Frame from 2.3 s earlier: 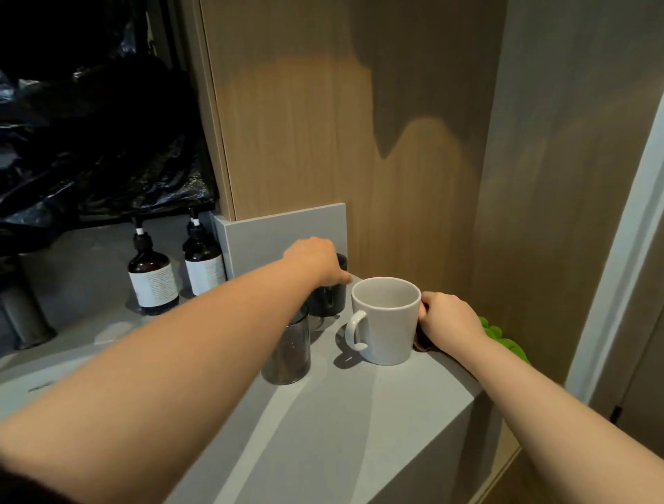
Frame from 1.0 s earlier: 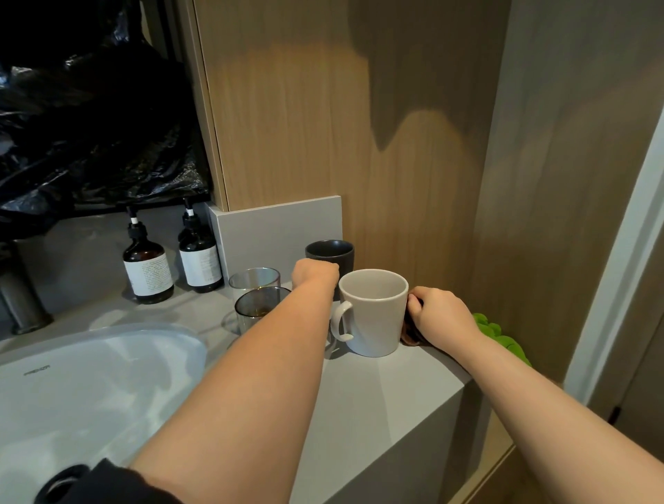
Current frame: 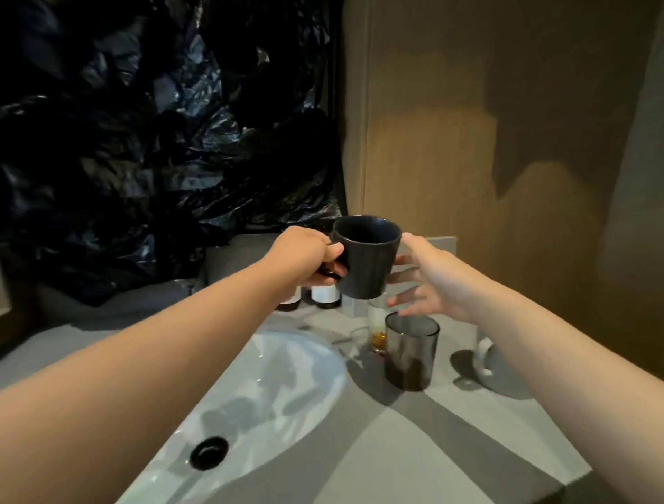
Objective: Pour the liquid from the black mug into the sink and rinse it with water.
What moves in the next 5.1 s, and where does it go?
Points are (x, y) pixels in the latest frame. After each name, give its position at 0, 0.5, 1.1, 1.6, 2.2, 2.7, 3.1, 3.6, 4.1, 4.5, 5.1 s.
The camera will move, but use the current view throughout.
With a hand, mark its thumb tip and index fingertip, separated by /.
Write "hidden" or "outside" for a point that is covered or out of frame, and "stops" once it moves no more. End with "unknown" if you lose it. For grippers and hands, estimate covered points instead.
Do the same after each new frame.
black mug: (365, 256) (229, 363) (222, 345) (225, 359) (191, 382) (167, 365) (170, 366) (167, 370) (181, 353) (209, 343) (222, 336)
left hand: (340, 247)/(343, 259) (191, 373)/(183, 381) (175, 385)/(179, 386) (187, 371)/(188, 370) (171, 356)/(167, 379) (143, 346)/(139, 357) (147, 345)/(143, 359) (146, 351)/(141, 362) (145, 348)/(140, 352) (176, 333)/(181, 339) (187, 337)/(195, 320)
right hand: (399, 237)/(383, 266) (245, 321)/(236, 368) (226, 339)/(224, 342) (230, 334)/(229, 347) (238, 335)/(248, 395) (211, 248)/(225, 231) (220, 235)/(220, 233) (213, 231)/(218, 231) (189, 335)/(188, 344) (197, 346)/(216, 335) (210, 335)/(228, 331)

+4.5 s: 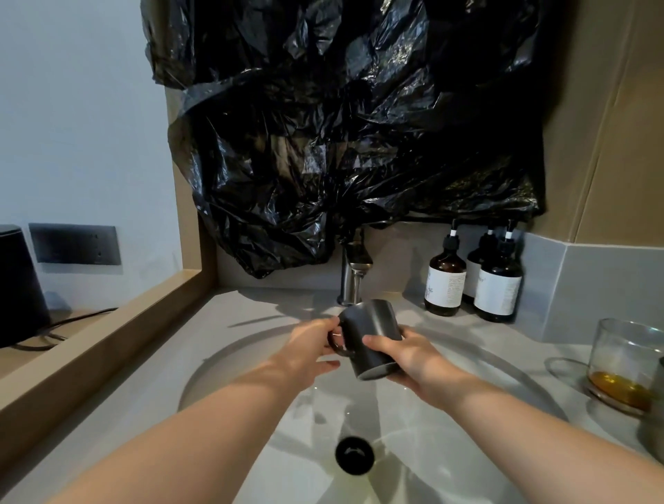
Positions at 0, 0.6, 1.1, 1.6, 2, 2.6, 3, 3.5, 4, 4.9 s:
black mug: (370, 339) (384, 334) (358, 348) (360, 334) (351, 329) (359, 338) (366, 338) (359, 331) (373, 335) (363, 345)
left hand: (339, 321)/(346, 329) (350, 328)/(355, 310) (335, 327)/(344, 338) (331, 326)/(336, 322) (327, 338)/(334, 336) (336, 334)/(340, 341) (354, 314)/(345, 316) (342, 309)/(351, 327) (339, 325)/(343, 325) (340, 329)/(345, 335)
right hand: (359, 340)/(371, 330) (372, 330)/(384, 328) (347, 357)/(365, 322) (357, 325)/(384, 312) (346, 329)/(369, 288) (356, 307)/(387, 304) (375, 310)/(373, 329) (362, 324)/(362, 320) (364, 316)/(389, 310) (352, 332)/(383, 306)

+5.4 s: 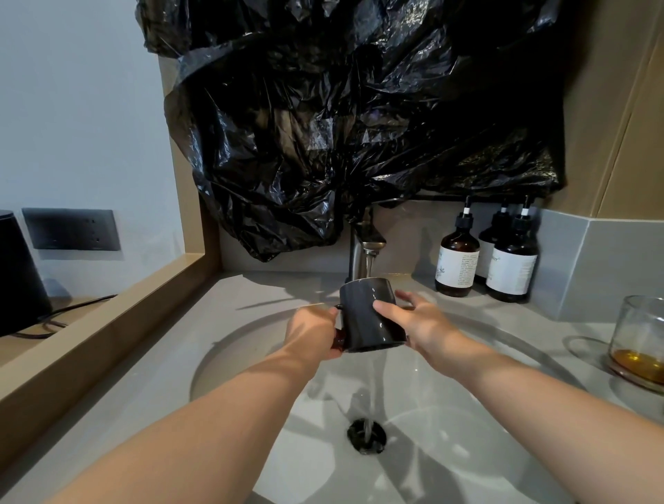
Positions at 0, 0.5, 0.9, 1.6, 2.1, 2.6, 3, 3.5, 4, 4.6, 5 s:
black mug: (370, 315) (381, 313) (384, 305) (390, 306) (369, 314) (366, 326) (380, 311) (380, 312) (356, 313) (382, 326) (373, 321)
left hand: (333, 312)/(338, 322) (340, 299)/(345, 307) (341, 300)/(350, 299) (353, 295)/(360, 299) (330, 303)/(339, 314) (320, 305)/(335, 323) (338, 296)/(343, 299) (349, 288)/(348, 287) (337, 290)/(345, 301) (349, 295)/(356, 319) (325, 305)/(336, 322)
right hand: (368, 304)/(387, 296) (377, 295)/(377, 314) (381, 304)/(379, 303) (383, 293)/(380, 297) (359, 307)/(370, 297) (363, 326)/(367, 295) (389, 288)/(387, 310) (391, 283)/(387, 314) (374, 288)/(369, 329) (361, 315)/(380, 301) (372, 301)/(364, 312)

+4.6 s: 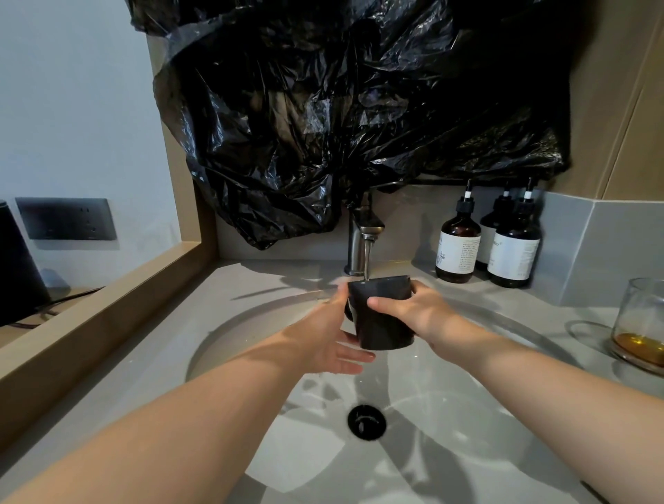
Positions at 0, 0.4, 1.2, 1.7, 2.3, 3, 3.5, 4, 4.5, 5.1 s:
black mug: (381, 313) (372, 308) (405, 298) (377, 305) (380, 310) (376, 311) (375, 308) (384, 297) (381, 298) (388, 311)
left hand: (347, 281)/(355, 306) (323, 293)/(335, 309) (358, 295)/(365, 297) (333, 298)/(338, 313) (344, 289)/(352, 298) (352, 289)/(349, 324) (355, 296)/(347, 321) (364, 295)/(353, 326) (370, 313)/(355, 309) (386, 327)/(364, 322)
right hand: (359, 302)/(379, 288) (371, 287)/(363, 298) (413, 266)/(397, 297) (382, 277)/(371, 295) (393, 280)/(379, 306) (392, 277)/(375, 298) (390, 275)/(373, 292) (399, 270)/(380, 299) (383, 300)/(378, 297) (384, 298)/(377, 305)

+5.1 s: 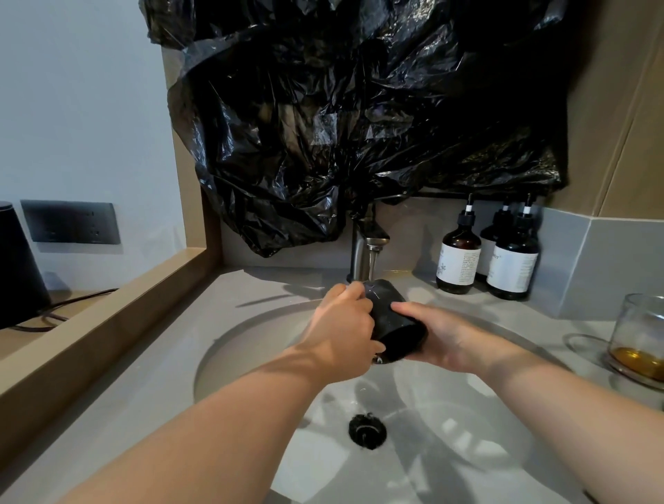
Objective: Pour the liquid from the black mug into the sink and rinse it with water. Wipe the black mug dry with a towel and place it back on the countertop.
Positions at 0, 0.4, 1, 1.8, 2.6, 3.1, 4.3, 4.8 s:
black mug: (391, 321) (371, 342) (382, 326) (377, 313) (506, 351) (643, 362) (534, 370) (390, 366)
brown towel: hidden hidden hidden hidden outside outside outside (420, 344)
left hand: (389, 336)/(368, 332) (372, 304)/(357, 331) (379, 318)/(366, 339) (365, 340)/(366, 339) (478, 314)/(488, 345) (590, 322)/(621, 367) (477, 310)/(478, 345) (377, 314)/(361, 340)
right hand: (387, 308)/(379, 314) (391, 296)/(386, 330) (387, 202)/(395, 176) (410, 242)/(400, 197) (609, 349)/(571, 326) outside outside (403, 371)/(423, 363)

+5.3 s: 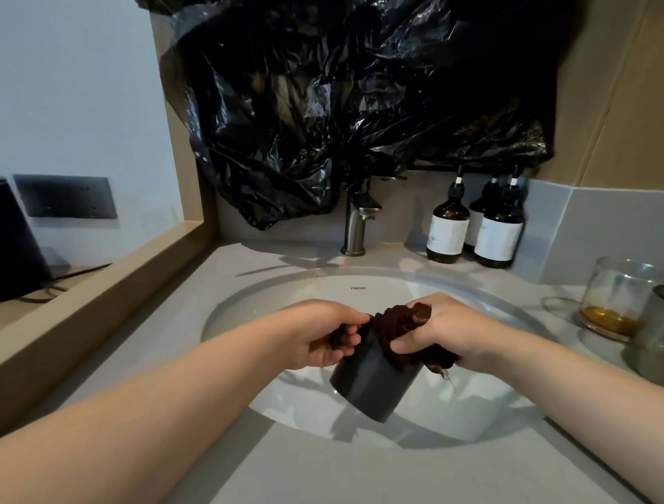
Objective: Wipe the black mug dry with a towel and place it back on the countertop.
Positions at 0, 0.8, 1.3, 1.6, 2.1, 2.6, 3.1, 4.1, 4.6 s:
black mug: (376, 372) (380, 344) (380, 331) (369, 330) (363, 322) (367, 322) (366, 325) (364, 311) (367, 316)
brown towel: (411, 335) (435, 316) (415, 275) (395, 290) (391, 309) (393, 287) (394, 303) (401, 289) (397, 309)
left hand: (364, 320)/(349, 330) (378, 288)/(389, 341) (383, 264)/(385, 292) (361, 264)/(378, 292) (359, 261)/(368, 285) (364, 262)/(367, 284) (366, 266)/(370, 287) (347, 259)/(368, 285) (352, 259)/(388, 296)
right hand: (395, 356)/(395, 339) (410, 329)/(397, 313) (402, 271)/(401, 264) (376, 308)/(377, 293) (373, 313)/(370, 295) (383, 287)/(372, 267) (376, 303)/(358, 287) (392, 286)/(379, 267) (390, 312)/(367, 296)

